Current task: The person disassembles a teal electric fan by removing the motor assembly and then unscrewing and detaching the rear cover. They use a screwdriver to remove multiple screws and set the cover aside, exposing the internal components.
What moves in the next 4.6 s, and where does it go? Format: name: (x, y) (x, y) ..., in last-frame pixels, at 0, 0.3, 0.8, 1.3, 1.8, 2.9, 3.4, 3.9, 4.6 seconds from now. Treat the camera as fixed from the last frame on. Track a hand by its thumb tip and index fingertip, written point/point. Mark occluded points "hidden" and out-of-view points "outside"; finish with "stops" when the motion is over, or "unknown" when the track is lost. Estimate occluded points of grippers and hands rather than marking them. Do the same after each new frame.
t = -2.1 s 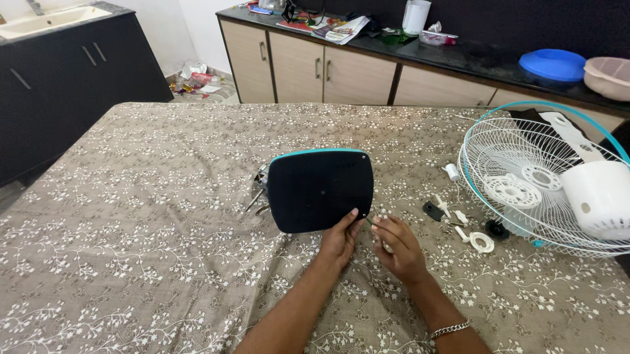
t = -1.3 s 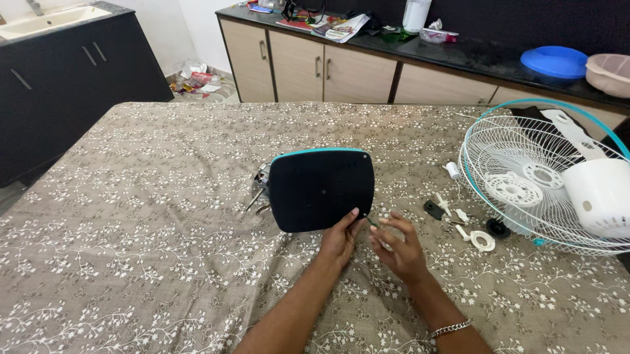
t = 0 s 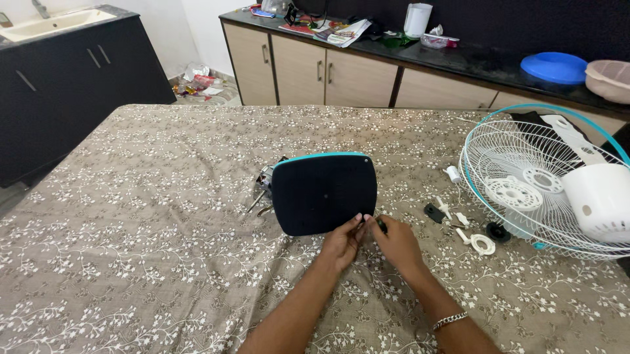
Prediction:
black base cover plate: (325, 196) (327, 195) (328, 194) (325, 195) (326, 195) (313, 203) (333, 216) (344, 223) (342, 218)
teal fan base: (321, 154) (324, 154) (325, 154) (322, 154) (322, 154) (300, 168) (333, 177) (302, 187) (303, 179)
green-handled screwdriver: (381, 225) (380, 222) (376, 220) (376, 219) (422, 254) (434, 232) (404, 214) (417, 218) (397, 222)
left hand: (358, 217)/(361, 216) (361, 219)/(361, 215) (361, 217)/(361, 216) (359, 215)/(358, 211) (360, 216)/(356, 210) (356, 218)/(359, 220) (377, 245)/(379, 250) (375, 199)/(380, 176) (376, 197)/(386, 185)
right hand: (369, 220)/(375, 232) (368, 217)/(372, 220) (366, 221)/(375, 219) (373, 228)/(375, 217) (416, 264)/(412, 262) (410, 234)/(411, 229) (395, 215)/(384, 212) (419, 211)/(423, 213) (399, 210)/(387, 212)

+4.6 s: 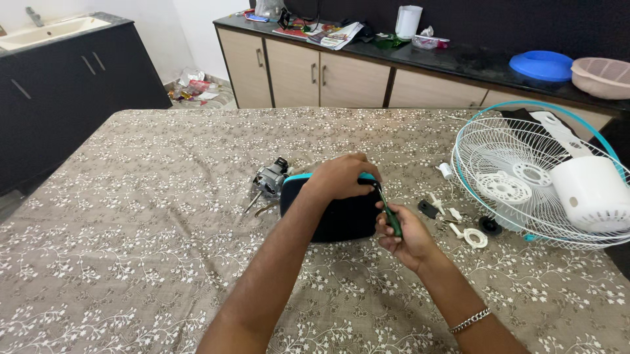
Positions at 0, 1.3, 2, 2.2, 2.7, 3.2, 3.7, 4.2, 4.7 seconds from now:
green-handled screwdriver: (390, 216) (388, 209) (384, 188) (382, 185) (386, 192) (382, 191) stops
left hand: (369, 192)/(378, 180) (371, 187)/(375, 180) (376, 185)/(379, 171) (375, 183)/(376, 178) (368, 178)/(368, 176) (370, 184)/(370, 174) stops
right hand: (391, 204)/(380, 207) (386, 197)/(379, 198) (385, 194)/(387, 197) (385, 186)/(388, 189) (378, 200)/(384, 187) (381, 203)/(382, 191) (376, 210)/(381, 205) (379, 209)/(383, 204) (386, 210)/(384, 204)

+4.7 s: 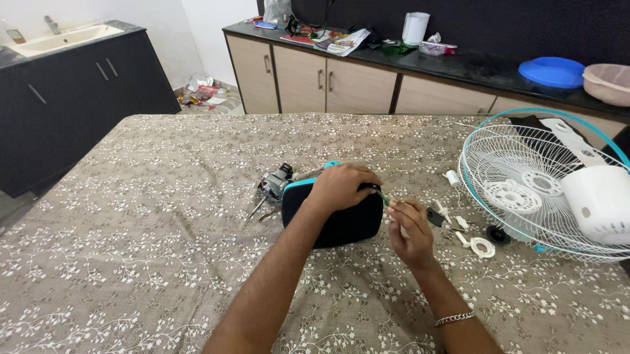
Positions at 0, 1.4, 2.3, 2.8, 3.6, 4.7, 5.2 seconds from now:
black base cover plate: (338, 218) (338, 218) (341, 217) (327, 210) (339, 210) (345, 204) (346, 209)
teal fan base: (305, 181) (305, 181) (306, 181) (346, 201) stops
green-handled screwdriver: (387, 202) (396, 215) (422, 209) (425, 225) (433, 258) (414, 221) (414, 221)
left hand: (374, 193)/(379, 183) (374, 191)/(378, 184) (378, 194)/(379, 187) (400, 228)/(404, 217) (333, 216)/(315, 208) (308, 208)/(295, 207) (315, 212)/(298, 213)
right hand: (393, 218)/(390, 211) (386, 219)/(389, 213) (404, 205)/(401, 204) (401, 227)/(400, 226) (426, 266)/(420, 265) (383, 214)/(392, 210) (382, 215)/(392, 211)

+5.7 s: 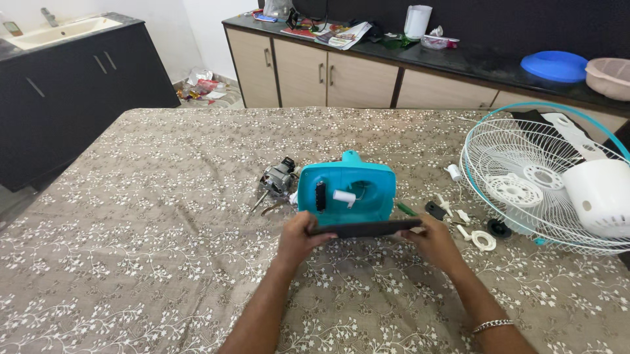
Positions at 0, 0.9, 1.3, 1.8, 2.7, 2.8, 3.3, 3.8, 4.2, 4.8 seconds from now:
black base cover plate: (364, 229) (352, 273) stops
left hand: (333, 237)/(312, 228) (312, 238)/(326, 224) (372, 268)/(382, 257) (384, 272)/(387, 252) (376, 245)/(379, 238) (377, 245)/(382, 240) (373, 236)/(381, 230) (373, 255)/(378, 240) (379, 248)/(382, 241) (349, 240)/(346, 230)
right hand: (402, 233)/(400, 220) (417, 265)/(407, 257) (425, 262)/(412, 254) (412, 249)/(408, 239) (412, 238)/(407, 231) (421, 245)/(416, 235) (413, 251)/(416, 247) (401, 236)/(398, 229) (402, 243)/(401, 237) (394, 242)/(396, 238)

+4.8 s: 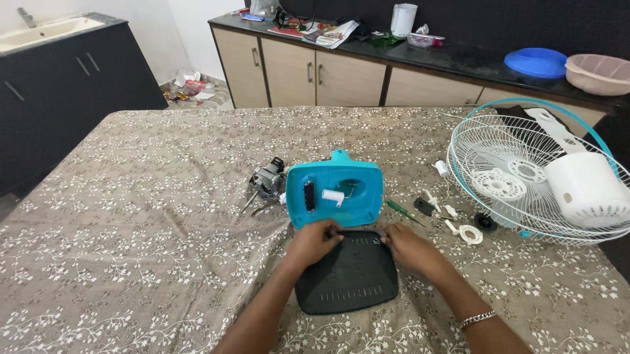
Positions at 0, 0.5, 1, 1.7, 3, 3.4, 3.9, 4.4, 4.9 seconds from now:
black base cover plate: (346, 272) (345, 274) (337, 276) (226, 278) (181, 270) stops
green-handled screwdriver: (403, 211) (403, 211) (403, 211) (403, 211) (392, 210) (398, 198) (401, 200) (360, 224) (353, 242)
left hand: (341, 239)/(338, 230) (302, 248)/(287, 243) (294, 250)/(288, 243) (173, 282)/(168, 281) (246, 219)/(245, 191) (297, 194)/(287, 184) (299, 203)/(295, 195) (334, 226)/(334, 212) (344, 216)/(338, 202)
right hand: (386, 240)/(387, 236) (384, 250)/(395, 246) (382, 252)/(386, 250) (385, 238)/(392, 239) (397, 218)/(398, 207) (402, 207)/(404, 193) (388, 207)/(387, 198) (362, 225)/(363, 220) (357, 235)/(347, 234)

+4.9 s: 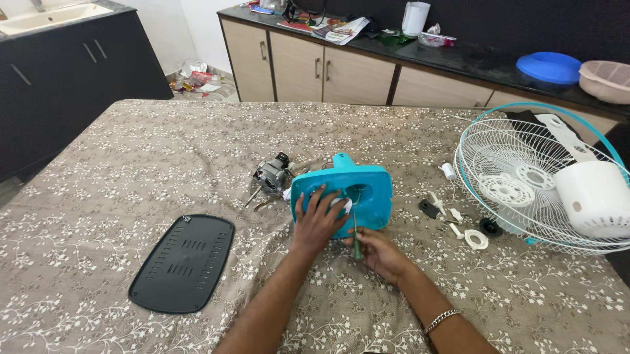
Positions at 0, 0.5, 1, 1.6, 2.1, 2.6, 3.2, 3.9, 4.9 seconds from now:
left hand: (348, 214)/(343, 200) (347, 215)/(344, 200) (346, 214)/(344, 201) (337, 211)/(344, 200) (336, 213)/(345, 202) (335, 215)/(344, 202) (340, 213)/(346, 204) (344, 216)/(346, 203) (345, 221)/(346, 219)
right hand: (360, 234)/(350, 233) (355, 235)/(343, 235) (355, 235)/(343, 236) (358, 229)/(346, 230) (358, 234)/(358, 227) (340, 259)/(347, 229) (350, 237)/(357, 233) (354, 230)/(361, 229) (342, 235)/(359, 228)

